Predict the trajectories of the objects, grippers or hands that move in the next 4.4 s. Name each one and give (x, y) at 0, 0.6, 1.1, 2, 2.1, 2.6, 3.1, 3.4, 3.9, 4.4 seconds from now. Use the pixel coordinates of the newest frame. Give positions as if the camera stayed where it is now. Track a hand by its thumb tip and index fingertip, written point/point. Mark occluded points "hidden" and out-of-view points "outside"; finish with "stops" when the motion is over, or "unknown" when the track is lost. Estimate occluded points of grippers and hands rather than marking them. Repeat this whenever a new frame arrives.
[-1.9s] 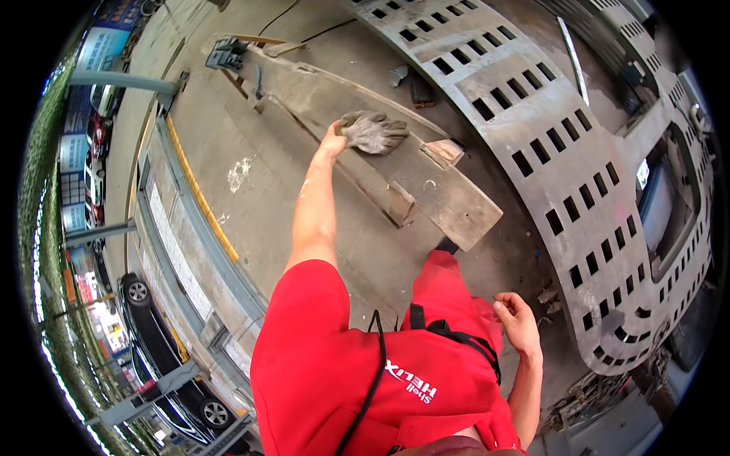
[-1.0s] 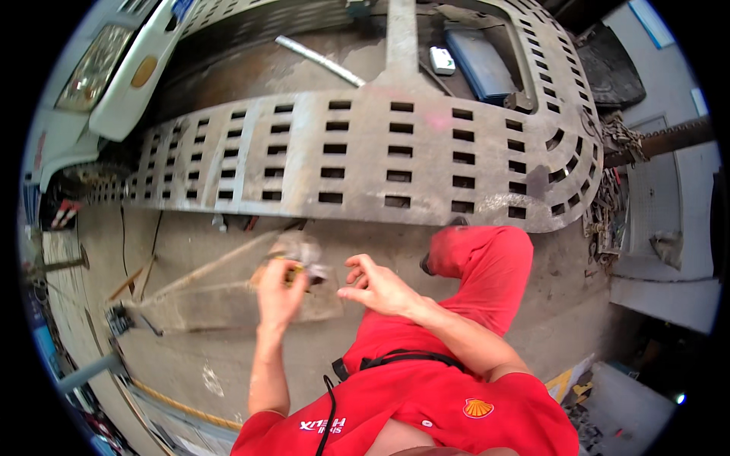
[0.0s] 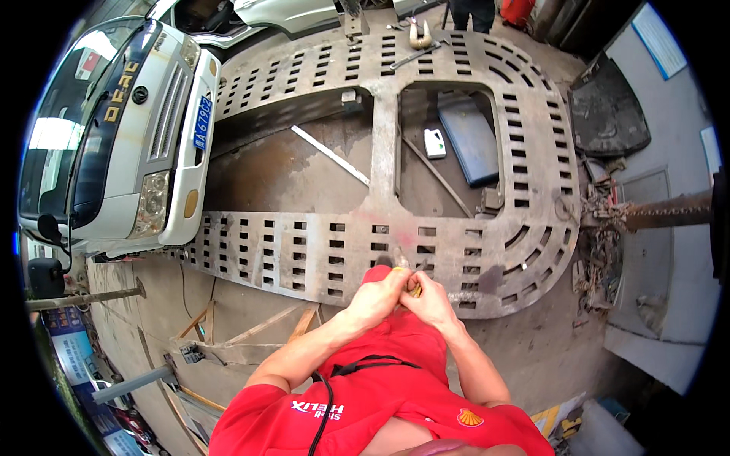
left hand: (402, 290)/(407, 274) (417, 111)/(431, 103) (407, 34)/(413, 37) outside outside outside outside outside outside (502, 9)/(499, 15)
right hand: (400, 293)/(413, 288) (408, 132)/(417, 137) (399, 57)/(407, 56) outside outside outside outside outside outside/(479, 3) (479, 23)/(470, 27)

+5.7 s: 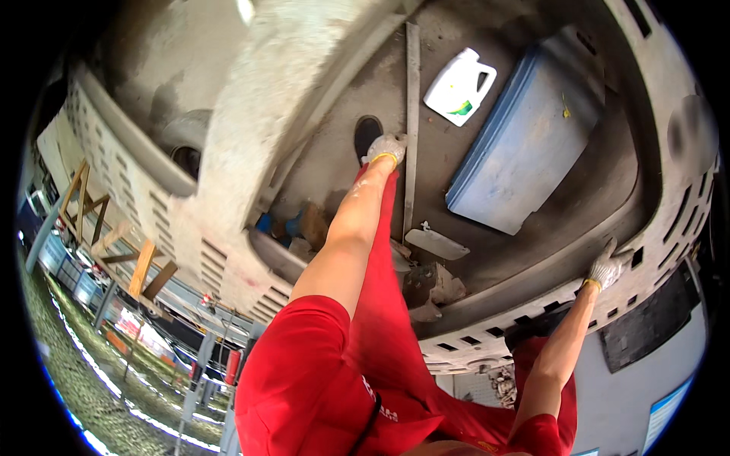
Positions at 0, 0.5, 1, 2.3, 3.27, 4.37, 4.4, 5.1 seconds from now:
long square metal bar: (412, 131) (402, 127) (413, 159) outside (702, 235) (694, 169) (695, 167) hidden
left hand: (405, 134)/(393, 136) (406, 108)/(392, 114) (424, 173)/(400, 186) (621, 331)/(571, 300) unknown

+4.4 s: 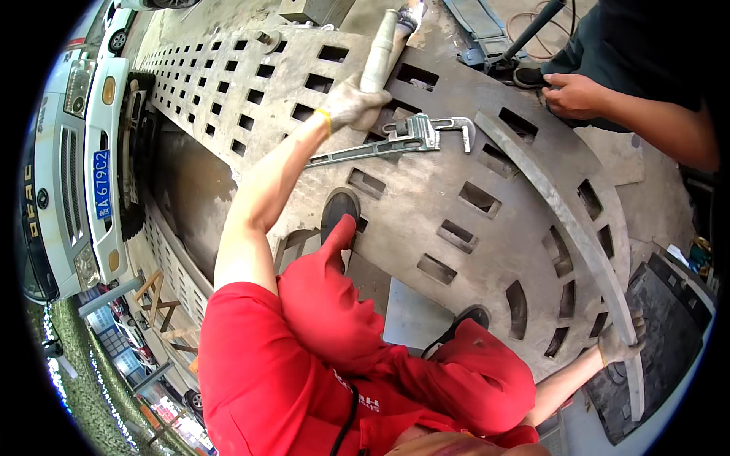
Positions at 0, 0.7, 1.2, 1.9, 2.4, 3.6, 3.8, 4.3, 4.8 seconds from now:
long square metal bar: (582, 231) (498, 135) (482, 134) (463, 120) (463, 120) (444, 131) stops
U-shaped pipe: (372, 85) (347, 86) (354, 90) (351, 92) (350, 92) (380, 92) (389, 96) (388, 82) (372, 115)
teal pipe wrench: (390, 145) (390, 145) (390, 145) (390, 145) (377, 161) (419, 205) (419, 205) (419, 205) (421, 221)
left hand: (387, 97)/(374, 81) (351, 79)/(354, 74) (364, 90)/(362, 82) (364, 91)/(360, 83) (362, 89)/(359, 84) (393, 110)/(370, 80) (403, 123)/(384, 82) (418, 127)/(404, 74) (288, 251)/(294, 257)
right hand: (643, 340)/(642, 327) (618, 227)/(612, 214) (580, 179)/(566, 169) (464, 178)/(472, 169) (384, 154)/(384, 148) (466, 163)/(467, 131) (474, 169)/(475, 134) (476, 167)/(479, 132) (417, 225)/(418, 215)

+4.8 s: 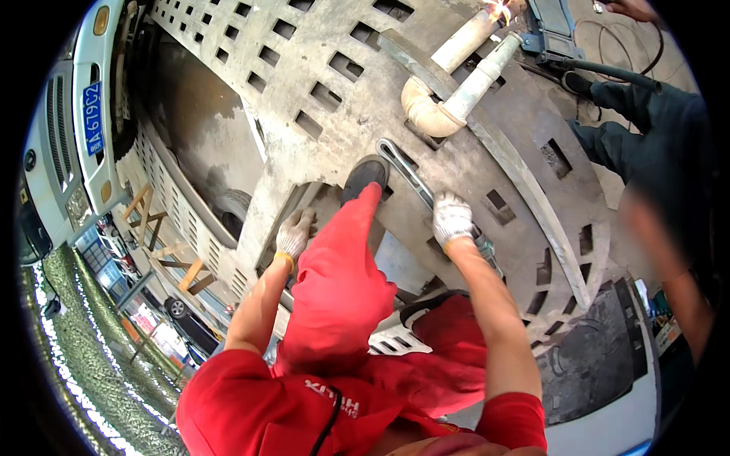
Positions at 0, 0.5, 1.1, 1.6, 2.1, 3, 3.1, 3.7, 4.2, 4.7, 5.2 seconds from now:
teal pipe wrench: (445, 214) (456, 241) (328, 405) (324, 327) (676, 201) (626, 36) outside outside (534, 14) (555, 63) outside
left hand: (312, 213)/(314, 216) (240, 291)/(252, 286) (435, 286)/(444, 325) (446, 154)/(455, 182) (588, 142)/(596, 167) (616, 65)/(619, 89) (609, 33)/(617, 60) (577, 26)/(580, 30) (599, 76)/(600, 78) (603, 105)/(599, 126) outside/(577, 7)
right hand: (436, 207)/(439, 198) (457, 250)/(467, 236) (354, 421)/(335, 417) outside unknown

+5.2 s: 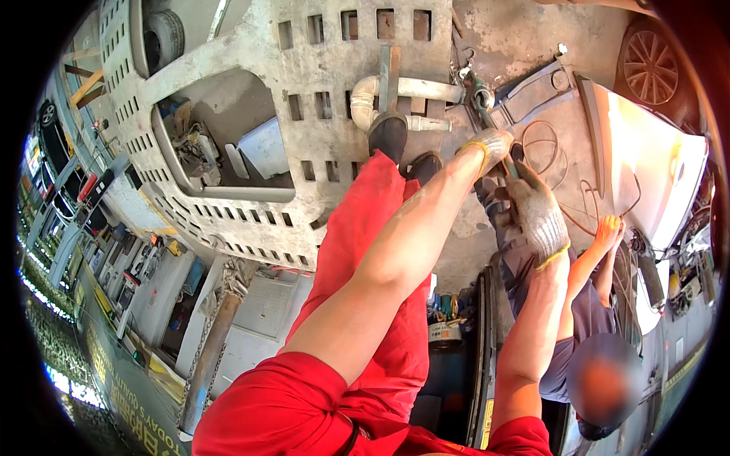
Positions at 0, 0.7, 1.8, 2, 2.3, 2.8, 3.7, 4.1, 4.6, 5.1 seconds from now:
teal pipe wrench: (489, 125) (472, 146) (471, 138) (473, 118) (382, 78) (328, 86) (378, 48) (405, 65) (432, 68) (436, 51)
left hand: (505, 141)/(504, 154) (480, 192)/(474, 194) (471, 156)/(474, 163) (480, 137)/(477, 144) (398, 85)/(380, 89) (337, 104)/(330, 105) (378, 69)/(366, 63) (393, 84)/(381, 71) (435, 84)/(412, 87) (459, 56)/(440, 60)
right hand: (508, 180)/(508, 161) (462, 237)/(469, 227) (460, 226)/(470, 223) (447, 205)/(460, 198) (496, 165)/(484, 167) (505, 95)/(495, 108) (491, 87)/(477, 92) (502, 82)/(490, 94) (502, 102)/(519, 85) (494, 80)/(481, 93)

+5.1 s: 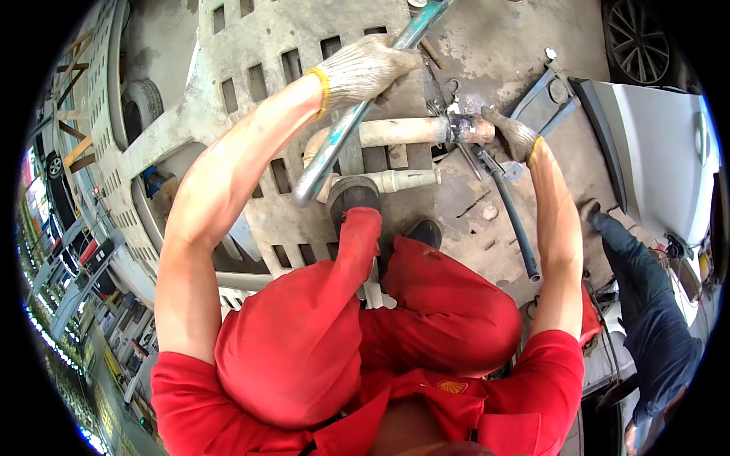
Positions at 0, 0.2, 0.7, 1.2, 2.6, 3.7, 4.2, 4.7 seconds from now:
teal pipe wrench: (388, 63) (370, 65) (354, 81) (354, 88) (343, 87) (361, 94) (469, 188) (514, 149)
left hand: (424, 62)/(398, 76) (402, 70)/(377, 82) (379, 91)/(353, 103) (372, 98)/(348, 108) (352, 110)/(330, 117) (372, 112)/(351, 123) (485, 182)/(464, 191) (518, 338)/(493, 296)
right hand: (487, 103)/(476, 126) (506, 124)/(500, 95) (492, 135)/(483, 112) (493, 138)/(483, 110) (520, 118)/(518, 93) (563, 123)/(551, 116) (455, 283)/(463, 248) (557, 195)/(553, 205)

